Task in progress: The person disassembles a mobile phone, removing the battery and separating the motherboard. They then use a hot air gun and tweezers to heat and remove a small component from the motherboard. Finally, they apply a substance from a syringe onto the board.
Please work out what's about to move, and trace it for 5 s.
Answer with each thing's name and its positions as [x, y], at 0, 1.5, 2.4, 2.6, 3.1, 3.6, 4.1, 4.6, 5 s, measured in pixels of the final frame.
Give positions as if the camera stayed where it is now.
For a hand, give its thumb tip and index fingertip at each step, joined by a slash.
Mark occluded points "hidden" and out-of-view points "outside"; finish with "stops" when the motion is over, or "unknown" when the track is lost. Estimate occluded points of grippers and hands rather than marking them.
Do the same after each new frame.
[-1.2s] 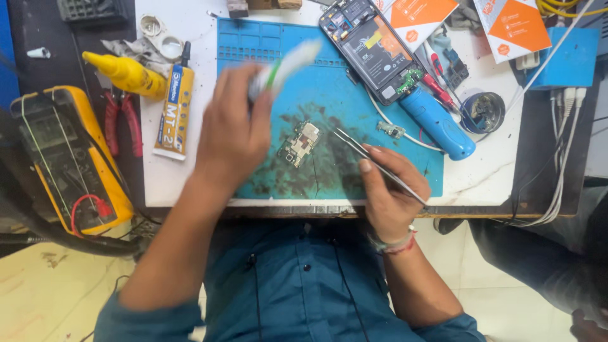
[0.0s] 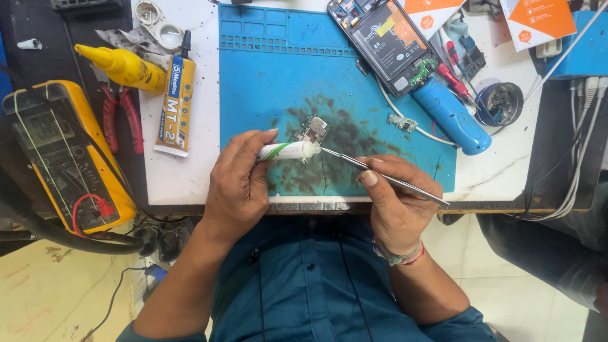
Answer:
white syringe with green label: [283, 151] [256, 94] stops
metal tweezers: [385, 177] [373, 166] [365, 165] [363, 165] [414, 196] [435, 182] stops
left hand: [263, 160]/[271, 130] [317, 157]/[309, 133] [320, 156]/[313, 131] [320, 155]/[312, 129] [318, 155]/[310, 121] stops
right hand: [367, 175]/[374, 163] [361, 159]/[365, 147] [354, 159]/[357, 147] [353, 159]/[355, 149] [402, 184]/[414, 175] [420, 166]/[429, 159] [414, 161]/[423, 153] stops

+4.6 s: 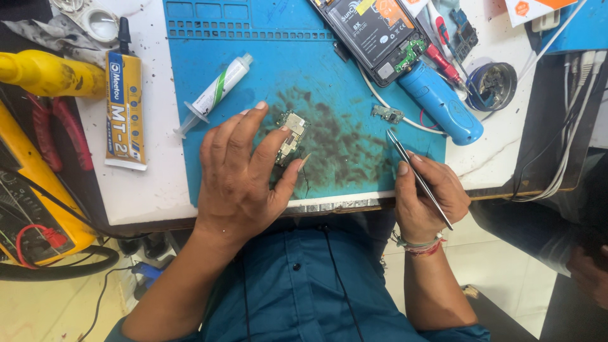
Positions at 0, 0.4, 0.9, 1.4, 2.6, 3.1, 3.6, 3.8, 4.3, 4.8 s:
metal tweezers: [420, 180] [423, 180] [438, 139] [430, 140] [366, 180] stops
left hand: [298, 161]/[285, 128] [299, 162]/[284, 129] [295, 164]/[280, 133] [295, 165]/[279, 134] [327, 195]/[305, 147] stops
right hand: [403, 158]/[414, 152] [406, 158]/[416, 152] [452, 138]/[441, 143] [440, 140]/[430, 138] [347, 166]/[353, 159] stops

